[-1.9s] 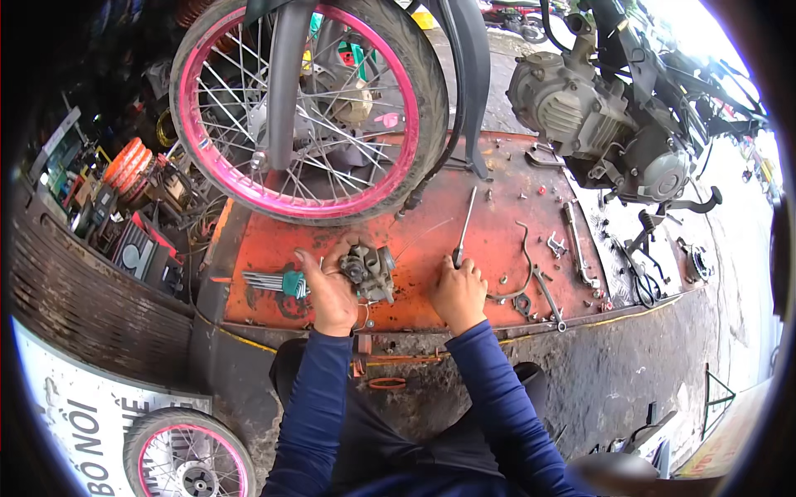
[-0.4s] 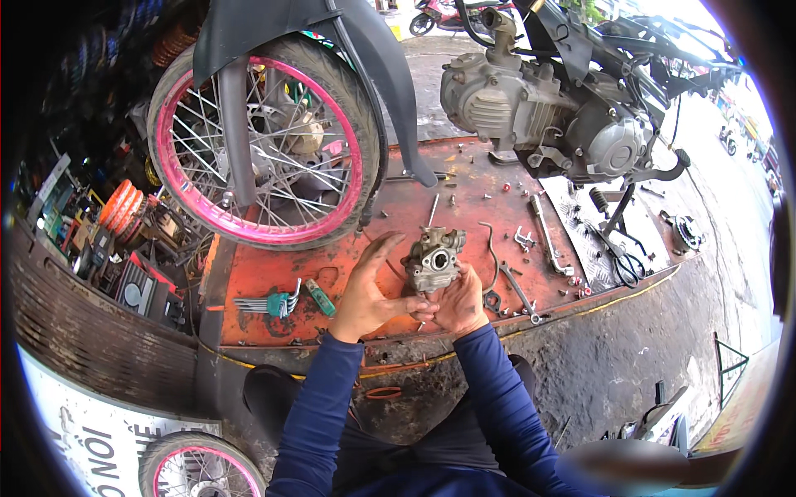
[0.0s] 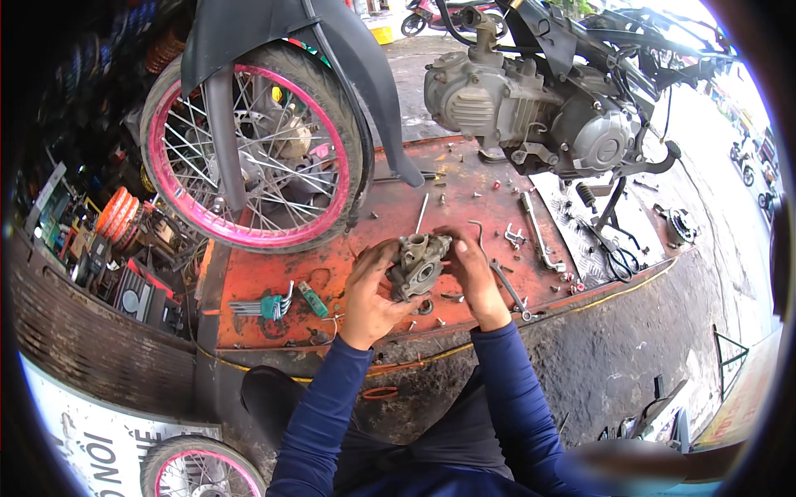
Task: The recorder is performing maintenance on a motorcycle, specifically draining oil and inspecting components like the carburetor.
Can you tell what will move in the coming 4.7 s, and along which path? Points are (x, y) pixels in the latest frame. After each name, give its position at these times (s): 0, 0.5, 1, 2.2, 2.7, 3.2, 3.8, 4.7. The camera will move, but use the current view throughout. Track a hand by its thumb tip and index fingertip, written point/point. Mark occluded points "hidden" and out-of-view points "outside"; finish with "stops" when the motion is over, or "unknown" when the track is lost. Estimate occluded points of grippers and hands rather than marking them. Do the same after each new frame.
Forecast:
grey metal carburetor: (418, 265) (471, 261) (565, 264) outside hidden hidden hidden hidden
long thin metal rod: hidden hidden hidden (579, 460) (579, 460) (573, 450) (591, 419) (580, 430)
left hand: (425, 296)/(402, 242) (444, 300)/(418, 249) (412, 310)/(398, 286) (498, 322)/(499, 311) (495, 321)/(496, 311) (496, 321)/(496, 311) (504, 329)/(500, 324) (390, 260)/(390, 258)
right hand: (450, 246)/(428, 236) (472, 276)/(473, 233) (570, 282)/(573, 234) outside (552, 474)/(561, 485) (540, 478)/(555, 482) (569, 429)/(561, 434) (495, 292)/(493, 294)

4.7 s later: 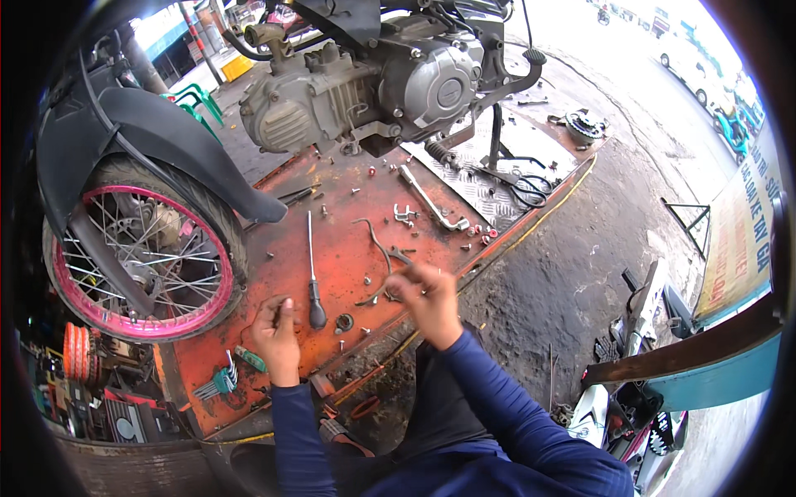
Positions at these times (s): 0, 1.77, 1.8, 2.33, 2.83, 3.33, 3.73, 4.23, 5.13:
left hand: (287, 299)/(288, 296) (246, 452)/(250, 462) (245, 451)/(249, 460) (237, 494)/(231, 488) (111, 448)/(124, 449) (137, 461)/(146, 470) (71, 343)/(74, 350) (90, 300)/(92, 303) (97, 247)/(98, 251)
right hand: (398, 284)/(398, 285) (514, 246)/(524, 228) (515, 258)/(526, 239) (196, 473)/(212, 467) (79, 428)/(97, 445) (134, 335)/(144, 335) (138, 263)/(139, 268) (158, 233)/(164, 235) (141, 223)/(146, 224)

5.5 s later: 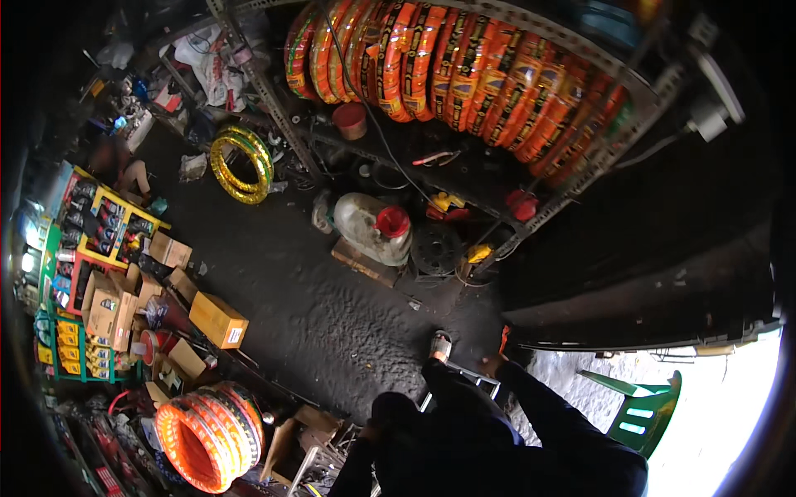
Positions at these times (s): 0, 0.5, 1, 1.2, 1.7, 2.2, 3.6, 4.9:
large round metal drain bowl: hidden hidden (461, 175) (464, 171) (463, 175) (470, 167) (468, 169) (446, 278)
left hand: (387, 424)/(382, 417) (358, 364)/(351, 368) (345, 293)/(341, 294) (342, 284)/(339, 287) (353, 278)/(350, 279) (351, 282)/(347, 284) (346, 295)/(343, 292) (363, 282)/(360, 288)
right hand: (481, 370)/(486, 368) (432, 322)/(440, 321) (481, 191)/(487, 187) (485, 196)/(487, 194) (479, 182)/(482, 182) (489, 175)/(492, 177) (498, 162)/(497, 164) (452, 321)/(448, 322)

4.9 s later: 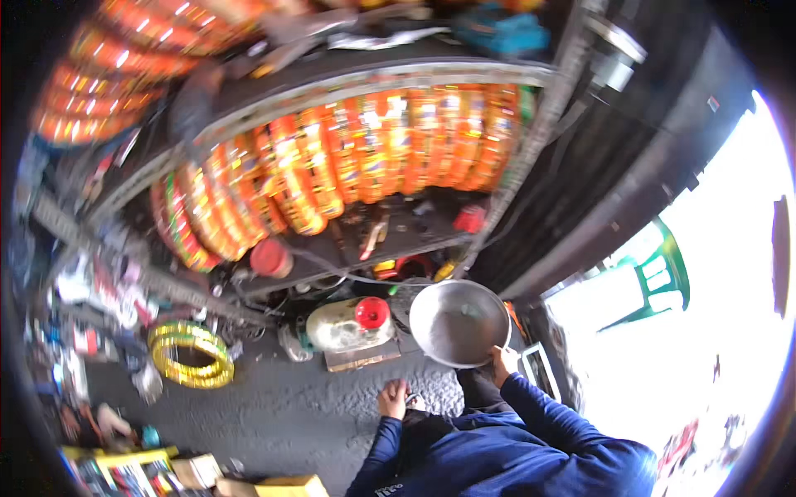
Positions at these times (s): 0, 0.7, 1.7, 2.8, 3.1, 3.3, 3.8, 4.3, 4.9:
large round metal drain bowl: (459, 323) (651, 396) hidden (653, 488) (635, 489) outside (598, 486) (595, 485) (606, 495)
dark T-handle socket wrench: hidden hidden hidden hidden hidden hidden (478, 478) (470, 472) outside
left hand: (402, 381)/(403, 387) (643, 359)/(639, 358) unknown
right hand: (493, 347)/(490, 351) (643, 437)/(640, 433) unknown

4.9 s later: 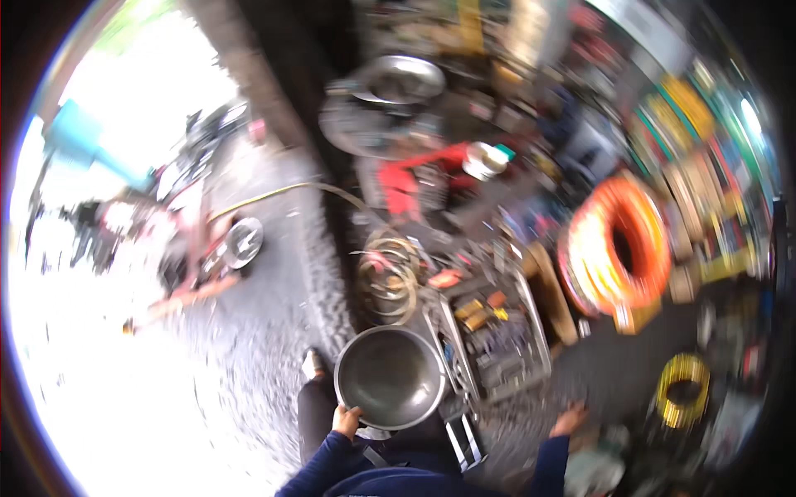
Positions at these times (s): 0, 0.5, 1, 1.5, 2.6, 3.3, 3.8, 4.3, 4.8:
large round metal drain bowl: (389, 378) (285, 324) (207, 248) (195, 175) (149, 203) (144, 222) (141, 251) stops
dark T-handle socket wrench: (575, 405) (418, 302) (304, 207) (244, 125) (146, 143) (124, 192) (141, 187) (130, 197) (130, 217)
left hand: (359, 408)/(362, 402) (261, 366)/(266, 361) (182, 276)/(190, 279) (181, 187)/(185, 188) (144, 186)/(148, 189) (140, 206)/(143, 209) (138, 234)/(141, 234) (136, 228)/(140, 231) (139, 180)/(142, 178)
right hand: (581, 406)/(578, 404) (422, 285)/(427, 291) (306, 203)/(315, 216) (248, 113)/(255, 115) (149, 133)/(152, 128) (125, 188)/(128, 183) (140, 185)/(141, 184) (129, 181)/(130, 182) (133, 204)/(133, 203)

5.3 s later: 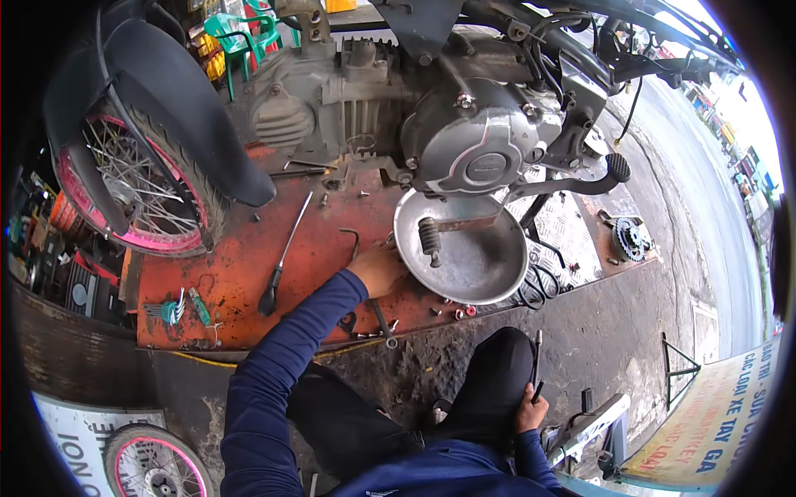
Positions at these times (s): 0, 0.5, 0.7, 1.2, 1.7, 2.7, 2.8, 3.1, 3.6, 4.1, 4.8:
dark T-handle socket wrench: (536, 369) (565, 356) (568, 366) (571, 367) (572, 367) (552, 322) (532, 313) (512, 299) (518, 294) (523, 290) (513, 282)
chrome L-shaped socket wrench: hidden hidden hidden (395, 261) (331, 274) (297, 276) stops
left hand: (401, 279)/(409, 267) (417, 297)/(424, 283) (421, 290)/(432, 273) (397, 292)/(401, 286) (338, 335)/(343, 326) (338, 326)/(332, 311) (407, 325)/(403, 309) (501, 252)/(503, 249) (506, 246)/(509, 238) (512, 248)/(503, 245) (593, 376)/(577, 374)
right hand: (531, 384)/(526, 404) (570, 367)/(568, 382) (574, 371)/(571, 387) (577, 371)/(573, 387) (575, 378)/(566, 397) (559, 418)/(567, 372) (545, 409)/(546, 363) (530, 370)/(517, 327) (538, 363)/(526, 317) (545, 347)/(522, 342) (527, 339)/(506, 342)

